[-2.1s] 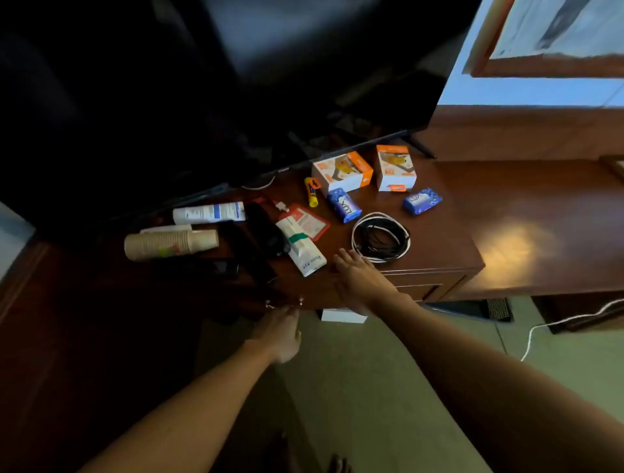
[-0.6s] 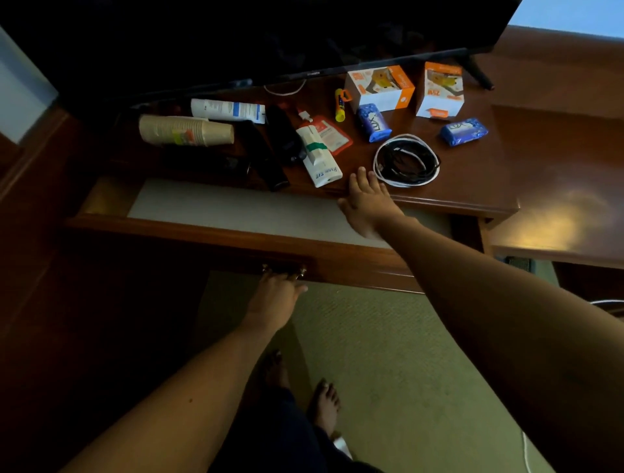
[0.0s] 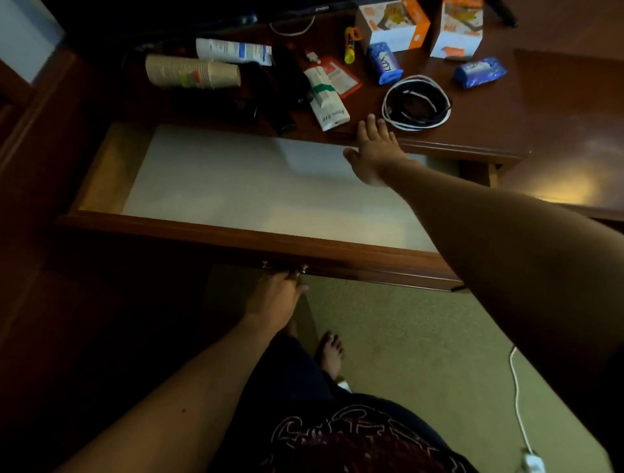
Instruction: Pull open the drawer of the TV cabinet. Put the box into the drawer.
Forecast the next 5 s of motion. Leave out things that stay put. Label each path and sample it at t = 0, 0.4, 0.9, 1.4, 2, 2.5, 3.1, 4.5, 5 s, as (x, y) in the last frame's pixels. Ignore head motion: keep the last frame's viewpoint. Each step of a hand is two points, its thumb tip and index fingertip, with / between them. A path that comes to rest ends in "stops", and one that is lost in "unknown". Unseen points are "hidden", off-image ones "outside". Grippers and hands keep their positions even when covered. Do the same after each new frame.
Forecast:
wide wooden drawer with white bottom: (278, 203) (281, 214) (285, 230) (295, 232) (284, 240) stops
orange and white charger box: (392, 25) (392, 25) (392, 25) (392, 25) (392, 25) (392, 25) (389, 21) (441, 15) (424, 175)
orange and white charger box: (458, 30) (458, 30) (458, 30) (458, 30) (458, 30) (458, 30) (456, 28) (504, 23) (472, 201)
left hand: (305, 283)/(294, 286) (301, 314)/(290, 316) (294, 341)/(286, 337) (299, 343)/(287, 347) (366, 140)/(361, 121) (401, 54)/(402, 41) (428, 36)/(423, 2) (454, 54)/outside (430, 213)/(444, 130)
right hand: (346, 148)/(364, 121) (346, 151)/(364, 123) (348, 155)/(365, 127) (347, 171)/(364, 154) (426, 135)/(417, 123) (464, 74)/(462, 81) (480, 29)/outside (493, 12)/outside (470, 169)/(509, 186)

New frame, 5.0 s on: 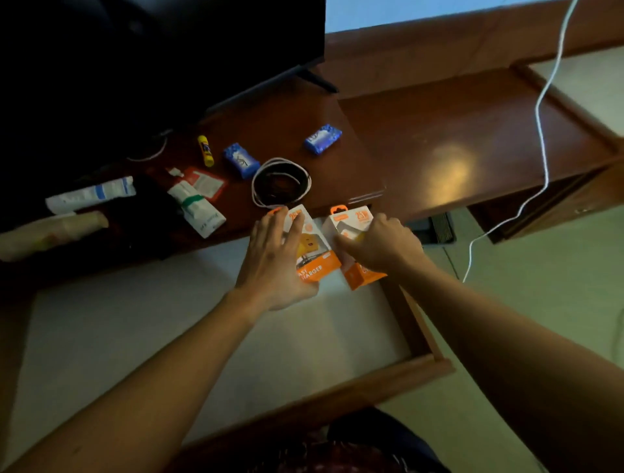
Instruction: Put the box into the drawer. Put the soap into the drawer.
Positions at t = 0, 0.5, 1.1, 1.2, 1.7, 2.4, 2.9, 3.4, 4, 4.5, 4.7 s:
orange and white charger box: (306, 245) (320, 324) (324, 339) (332, 343) (346, 343) stops
orange and white charger box: (358, 246) (357, 314) (364, 325) (372, 329) (381, 331) stops
blue Lux soap bar: (242, 161) (242, 161) (242, 161) (242, 161) (242, 161) (242, 161) (244, 160) (245, 148) (315, 263) (317, 275) (316, 276)
blue Lux soap bar: (323, 138) (323, 138) (323, 138) (323, 138) (323, 138) (323, 138) (318, 141) (326, 143) (356, 253) (348, 272) (350, 273)
left hand: (318, 284)/(298, 211) (333, 363)/(318, 291) (316, 345)/(302, 307) (323, 349)/(311, 310) (339, 350)/(329, 306) (276, 189)/(277, 171) (232, 161)/(257, 146) (239, 161)/(243, 134) (318, 276)/(314, 249) (322, 289)/(316, 263) (321, 290)/(315, 261)
right hand: (334, 234)/(376, 227) (333, 305)/(376, 285) (353, 320)/(344, 293) (362, 320)/(355, 296) (367, 320)/(363, 298) (328, 197)/(326, 184) (333, 146)/(304, 118) (339, 159)/(323, 130) (360, 270)/(350, 239) (354, 278)/(343, 263) (352, 282)/(344, 265)

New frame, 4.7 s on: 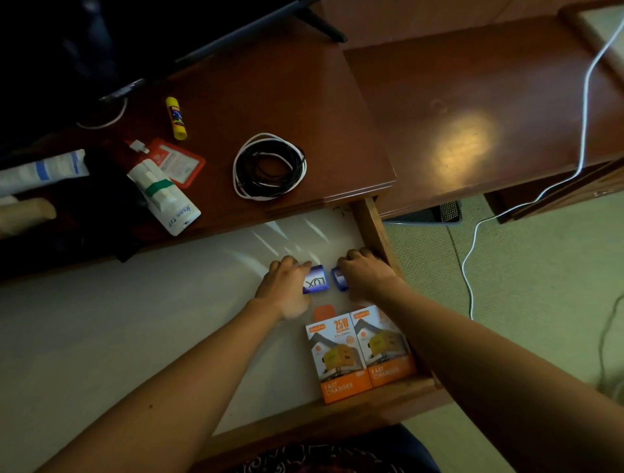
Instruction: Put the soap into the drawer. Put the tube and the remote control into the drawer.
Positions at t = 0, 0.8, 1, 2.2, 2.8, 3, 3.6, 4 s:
blue Lux soap bar: (309, 280) (324, 293) (326, 292) (305, 310) stops
white razor kit pack with green band: (165, 196) (165, 196) (165, 196) (151, 195) (157, 192) (167, 199) (251, 309) (263, 344)
rounded black remote control: (115, 190) (115, 190) (115, 190) (101, 182) (106, 173) (112, 178) (201, 307) (217, 346)
left hand: (314, 294)/(309, 259) (315, 291)/(316, 270) (317, 291)/(317, 270) (113, 175)/(99, 176) (127, 171)/(54, 155) (131, 173)/(73, 167) (220, 319)/(180, 301) (236, 361)/(203, 345)
right hand: (349, 286)/(342, 264) (350, 290)/(346, 275) (349, 290)/(345, 276) (151, 225)/(163, 178) (163, 222)/(171, 177) (171, 228)/(181, 182) (247, 331)/(264, 297) (259, 363)/(269, 329)

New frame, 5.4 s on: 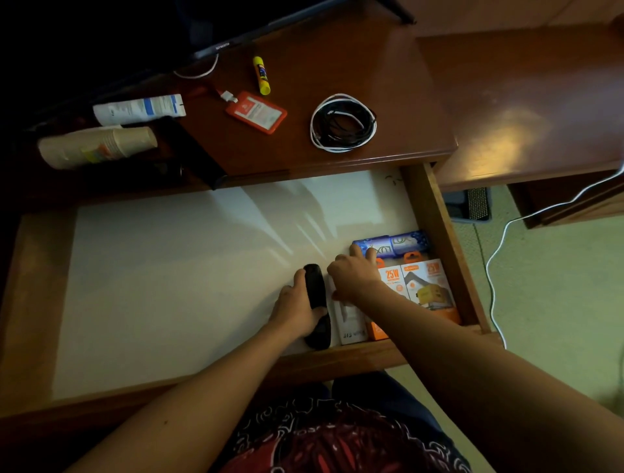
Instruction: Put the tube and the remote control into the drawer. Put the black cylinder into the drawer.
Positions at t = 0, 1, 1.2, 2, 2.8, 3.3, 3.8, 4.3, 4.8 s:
white razor kit pack with green band: (348, 312) (338, 293) stops
long slim black remote control: (192, 153) (192, 153) (192, 153) (185, 150) (229, 186) (279, 257) (292, 299) (294, 307) (305, 313)
flat black remote control: (135, 176) (135, 176) (135, 176) (135, 175) (180, 222) (226, 266) (259, 300) (263, 303) (282, 316)
left hand: (325, 309)/(303, 270) (268, 221)/(257, 203) (211, 191)/(201, 179) (159, 157)/(141, 174) (193, 215)/(161, 220) (235, 267)/(211, 257) (270, 310)/(245, 284) (263, 294)/(242, 260) (284, 309)/(270, 271)
right hand: (337, 288)/(338, 273) (305, 224)/(297, 212) (260, 186)/(255, 177) (196, 180)/(190, 145) (222, 217)/(238, 189) (265, 284)/(283, 264) (286, 321)/(294, 297) (272, 281)/(272, 258) (290, 288)/(286, 264)

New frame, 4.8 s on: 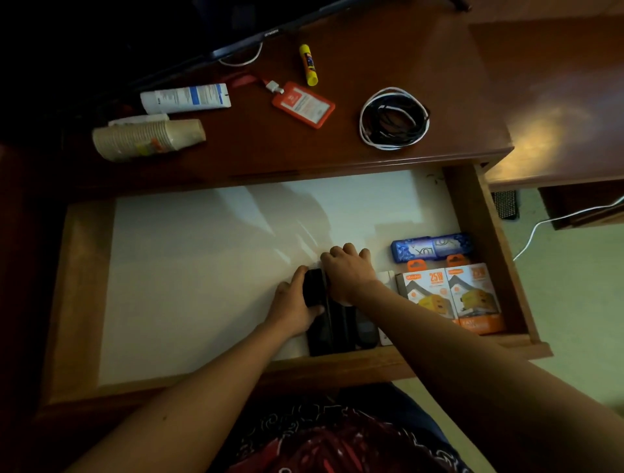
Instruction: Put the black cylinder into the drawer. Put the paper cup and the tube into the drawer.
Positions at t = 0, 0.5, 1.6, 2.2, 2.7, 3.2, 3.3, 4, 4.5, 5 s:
long slim black remote control: (338, 310) (342, 311) (324, 303) stops
stack of brown paper cups: (148, 139) (148, 139) (148, 139) (153, 138) (154, 146) (198, 203) (217, 225) (257, 311) (264, 319) (271, 318)
white tube with blue stripe: (186, 98) (186, 98) (186, 98) (180, 97) (186, 111) (244, 171) (265, 200) (292, 312) (295, 318) (297, 321)
left hand: (325, 307)/(310, 268) (325, 305)/(309, 264) (239, 237)/(230, 220) (145, 99)/(148, 146) (156, 125)/(148, 144) (207, 195)/(180, 188) (227, 221)/(202, 209) (272, 310)/(258, 294) (271, 317)/(261, 300) (281, 318)/(270, 298)
right hand: (330, 286)/(326, 262) (335, 285)/(329, 264) (284, 229)/(273, 210) (204, 107)/(176, 68) (198, 127)/(189, 95) (234, 192)/(247, 156) (250, 217)/(267, 186) (287, 313)/(294, 301) (286, 300)/(282, 272) (294, 300)/(292, 280)

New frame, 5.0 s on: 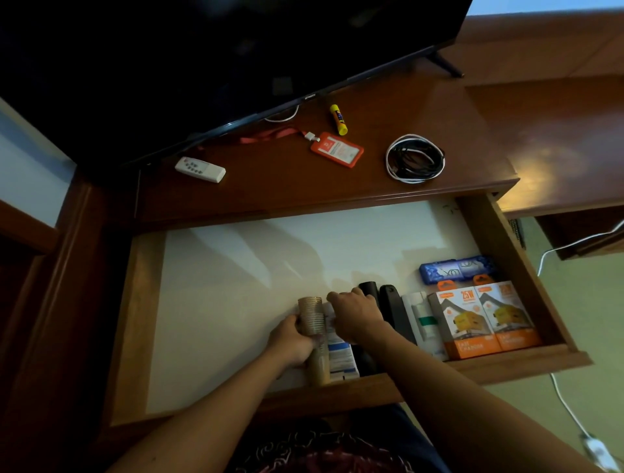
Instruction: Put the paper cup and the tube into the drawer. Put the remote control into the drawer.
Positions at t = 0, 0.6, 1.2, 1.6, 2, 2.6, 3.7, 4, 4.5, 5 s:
small white remote control: (200, 170) (200, 170) (200, 170) (200, 170) (200, 168) (232, 194) (286, 343) (293, 354) stops
left hand: (327, 337)/(312, 321) (325, 339)/(312, 322) (272, 255)/(260, 245) (227, 182)/(209, 169) (240, 172)/(219, 158) (241, 206)/(223, 183) (292, 340)/(283, 314) (297, 351)/(292, 328) (296, 354)/(293, 336) (290, 320)/(284, 302)
right hand: (337, 320)/(332, 302) (335, 321)/(332, 305) (294, 236)/(289, 220) (280, 184)/(288, 164) (272, 192)/(286, 167) (271, 195)/(287, 169) (286, 215)/(292, 183) stops

